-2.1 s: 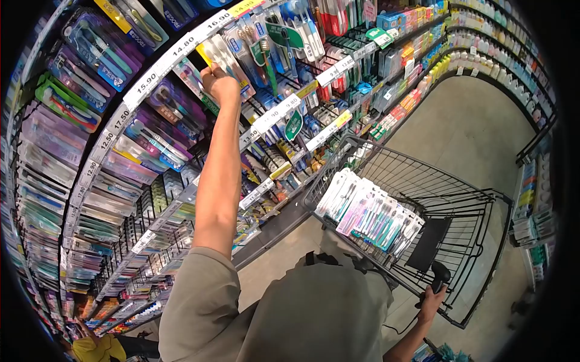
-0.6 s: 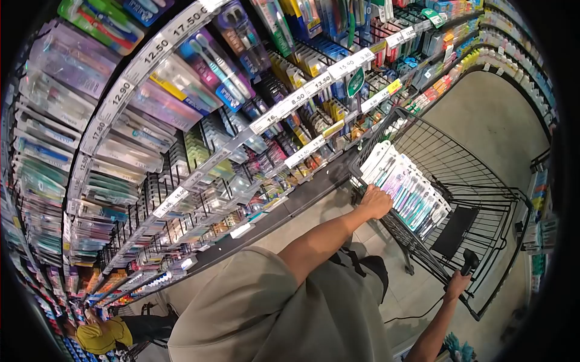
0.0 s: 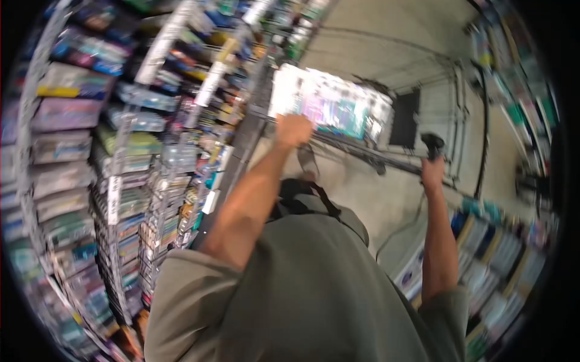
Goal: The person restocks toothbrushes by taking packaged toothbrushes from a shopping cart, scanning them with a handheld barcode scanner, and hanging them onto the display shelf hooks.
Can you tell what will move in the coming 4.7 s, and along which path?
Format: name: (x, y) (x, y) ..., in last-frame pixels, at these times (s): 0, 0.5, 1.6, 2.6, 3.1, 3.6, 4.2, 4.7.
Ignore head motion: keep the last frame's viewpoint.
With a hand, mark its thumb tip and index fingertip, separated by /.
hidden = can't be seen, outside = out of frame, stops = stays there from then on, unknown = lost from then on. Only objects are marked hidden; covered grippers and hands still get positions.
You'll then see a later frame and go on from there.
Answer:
black wire shopping cart: (376, 109) (373, 146) (323, 179) (303, 234) (308, 240) (317, 219) (323, 197) (336, 194)
black handheld barcode scanner: (432, 146) (425, 178) (404, 222) (375, 265) (374, 265) (375, 262) (381, 250) (390, 242)
pink-purple toothbrush pack: (313, 100) (313, 100) (313, 100) (313, 100) (313, 100) (313, 100) (276, 185) (285, 185)
left hand: (304, 130)/(302, 130) (291, 158)/(290, 156) (269, 204)/(269, 202) (257, 235)/(256, 229) (262, 191)/(264, 180) (271, 173)/(274, 161) (280, 166)/(279, 157) (286, 171)/(285, 171)
right hand: (424, 159)/(432, 156) (414, 194)/(421, 191) (391, 236)/(400, 232) (361, 276)/(376, 271) (361, 276)/(369, 275) (361, 273)/(371, 271) (367, 263)/(374, 264) (376, 254)/(384, 253)

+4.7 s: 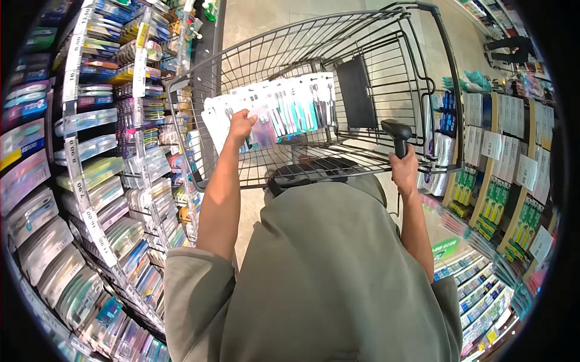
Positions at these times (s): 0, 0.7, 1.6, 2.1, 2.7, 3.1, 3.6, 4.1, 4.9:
black wire shopping cart: (319, 101) (265, 76) (265, 76) (265, 76) (265, 76) (265, 76) (265, 76) (265, 76) (283, 85)
black handheld barcode scanner: (399, 135) (409, 111) (311, 148) (324, 101) (327, 93) (326, 92) (325, 92) (326, 92) (348, 81)
pink-purple toothbrush pack: (260, 124) (217, 135) (207, 151) (229, 151) (76, 181) (29, 184) (25, 193) (26, 186) (26, 175)
left hand: (256, 116)/(256, 117) (165, 107)/(171, 95) (153, 129)/(159, 122) (188, 138)/(208, 128) (71, 193)/(72, 193) (25, 196)/(26, 199) (15, 206)/(17, 206) (22, 192)/(25, 196) (177, 142)/(177, 141)
right hand: (392, 154)/(399, 150) (390, 143)/(399, 125) (328, 180)/(306, 147) (325, 130)/(325, 120) (328, 120)/(326, 114) (327, 119)/(326, 114) (326, 119)/(326, 114) (327, 120)/(326, 114) (351, 110)/(351, 101)

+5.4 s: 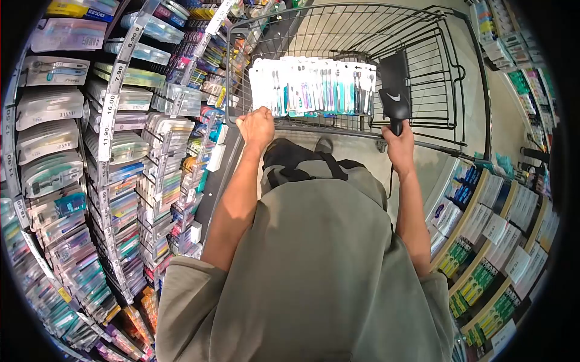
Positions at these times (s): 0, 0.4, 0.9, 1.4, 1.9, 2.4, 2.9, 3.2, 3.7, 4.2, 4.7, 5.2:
black wire shopping cart: (358, 81) (350, 99) (328, 134) (328, 146) (328, 143) (324, 150) (321, 156) (313, 153) (300, 160) (299, 165) stops
black handheld barcode scanner: (395, 104) (388, 131) (371, 170) (357, 190) (358, 187) (359, 187) (359, 188) (355, 190) (363, 201) (310, 234) (227, 256) (255, 235)
blue and grey toothbrush pack: (276, 90) (276, 90) (276, 90) (276, 90) (257, 137) (249, 147) (197, 212) (182, 235) (186, 241) (139, 261) (117, 278) (122, 287)
left hand: (268, 112)/(268, 116) (259, 130)/(259, 134) (252, 141)/(250, 135) (254, 117)/(257, 104) (255, 116)/(262, 109) (252, 132)/(253, 127) (197, 137)/(201, 132) (199, 153)/(215, 141) (212, 185)/(235, 182) (174, 195)/(186, 179) (149, 204)/(151, 192) (163, 207)/(165, 204)
right hand: (385, 128)/(389, 121) (373, 153)/(380, 149) (354, 183)/(364, 182) (343, 205)/(351, 201) (343, 204)/(351, 200) (343, 204)/(351, 201) (341, 203)/(351, 197) (338, 205)/(349, 198) (342, 212)/(355, 205) (287, 245)/(294, 239) (231, 276)/(224, 250) (251, 255)/(249, 236)

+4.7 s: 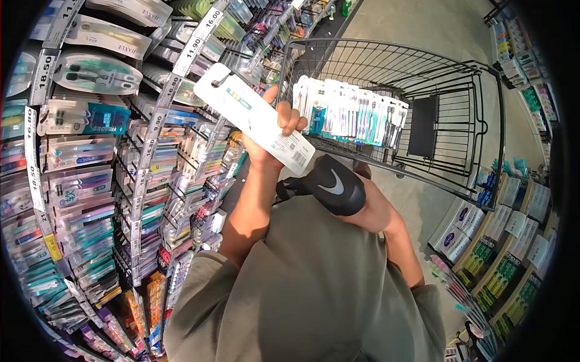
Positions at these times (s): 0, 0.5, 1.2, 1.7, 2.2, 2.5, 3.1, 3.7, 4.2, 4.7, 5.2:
black handheld barcode scanner: (336, 186) (378, 153) (365, 161) (381, 154) (402, 157) (400, 157) (403, 157) (401, 157) (403, 157) (403, 158) (415, 162)
blue and grey toothbrush pack: (255, 119) (305, 101) (325, 166) (296, 135) (316, 131) (257, 57) outside outside outside outside outside
left hand: (255, 107)/(274, 86) (279, 109)/(285, 105) (275, 134)/(290, 156) (281, 110)/(287, 132) (303, 127)/(316, 141) (248, 74)/(250, 71) outside outside outside outside outside
right hand: (336, 213)/(332, 179) (371, 177)/(365, 160) (362, 187)/(354, 170) (369, 177)/(371, 164) (388, 168)/(393, 161) (386, 166)/(393, 158) (390, 166)/(394, 161) (389, 168)/(393, 160) (391, 166)/(394, 161) (392, 167)/(395, 163) (403, 170)/(407, 166)

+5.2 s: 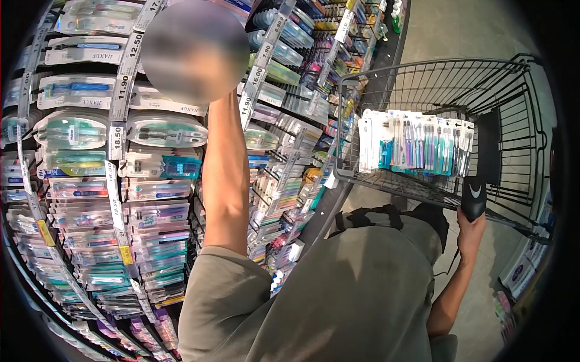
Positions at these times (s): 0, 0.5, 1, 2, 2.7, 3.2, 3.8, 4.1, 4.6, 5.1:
black wire shopping cart: (444, 143) (442, 141) (442, 138) (453, 128) (459, 128) (458, 128) (456, 133) (453, 136) stops
black handheld barcode scanner: (473, 197) (476, 195) (476, 194) (489, 187) (490, 192) (491, 188) (490, 184) (490, 186) (479, 192) (426, 200)
white toothbrush pack: (365, 143) (365, 143) (365, 143) (365, 143) (365, 143) (372, 143) (372, 146) (373, 137) (356, 169) (334, 194)
left hand: (204, 47)/(200, 50) (192, 35)/(179, 34) (179, 34)/(177, 31) (349, 90)/(346, 85) (373, 116)/(371, 107) (377, 114)/(374, 109) (376, 121)/(373, 120) (375, 108)/(373, 107) (341, 114)/(347, 115) (322, 175)/(350, 159)
right hand: (460, 209)/(465, 203) (463, 207)/(467, 206) (464, 205)/(469, 200) (479, 200)/(483, 195) (484, 210)/(489, 195) (485, 206)/(490, 190) (482, 201)/(487, 190) (479, 202)/(486, 192) (463, 206)/(472, 196) (414, 220)/(426, 201)

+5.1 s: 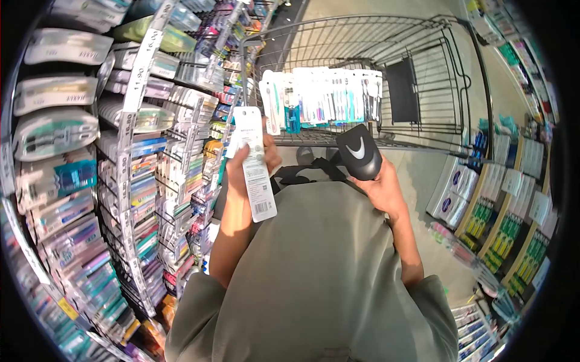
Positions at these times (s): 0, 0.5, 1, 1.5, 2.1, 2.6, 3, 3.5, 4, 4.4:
black handheld barcode scanner: (359, 153) (364, 152) (376, 167) (388, 150) (404, 138) (401, 133) (400, 131) (398, 133) (396, 130) (397, 127)
white toothbrush pack: (255, 164) (230, 135) (273, 136) (258, 111) (81, 61) (68, 53) (69, 51) (69, 49) stops
left hand: (240, 144)/(266, 122) (222, 156)/(250, 113) (273, 182)/(282, 105) (254, 139)/(267, 82) (85, 53)/(78, 58) (71, 35)/(58, 48) (72, 32)/(62, 46) (82, 40)/(73, 52) (163, 51)/(146, 52) (281, 83)/(272, 74)
right hand: (351, 175)/(358, 154) (368, 190)/(359, 153) (390, 201)/(367, 166) (393, 187)/(378, 153) (399, 153)/(400, 135) (395, 149)/(396, 135) (395, 146)/(396, 132) (393, 148)/(396, 133) (389, 144)/(392, 132) (388, 140)/(393, 134)

